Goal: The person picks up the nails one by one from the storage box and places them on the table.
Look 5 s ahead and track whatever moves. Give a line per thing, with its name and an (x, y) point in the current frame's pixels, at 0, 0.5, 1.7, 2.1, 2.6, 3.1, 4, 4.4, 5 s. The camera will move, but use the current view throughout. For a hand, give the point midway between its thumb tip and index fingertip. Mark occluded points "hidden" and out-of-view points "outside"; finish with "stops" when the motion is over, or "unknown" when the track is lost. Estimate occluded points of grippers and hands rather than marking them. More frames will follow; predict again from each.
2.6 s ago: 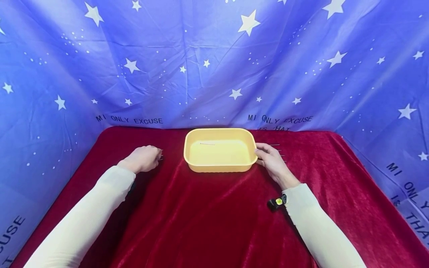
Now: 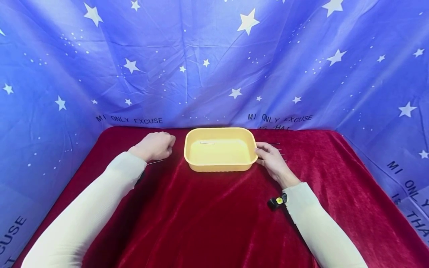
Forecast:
left hand: (173, 149) (189, 140) (216, 137) (220, 136) (221, 136) (224, 139) (223, 141) (226, 139) (214, 136)

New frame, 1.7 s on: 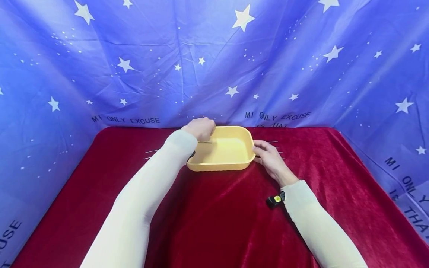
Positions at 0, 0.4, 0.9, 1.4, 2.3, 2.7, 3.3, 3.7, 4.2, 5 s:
thin silver nail: (205, 142) hidden hidden hidden hidden hidden hidden (193, 135) (175, 140) (162, 156)
left hand: (213, 136) (217, 135) (219, 135) (221, 138) (220, 140) (223, 138) (211, 135) (195, 135) (177, 142) (164, 159)

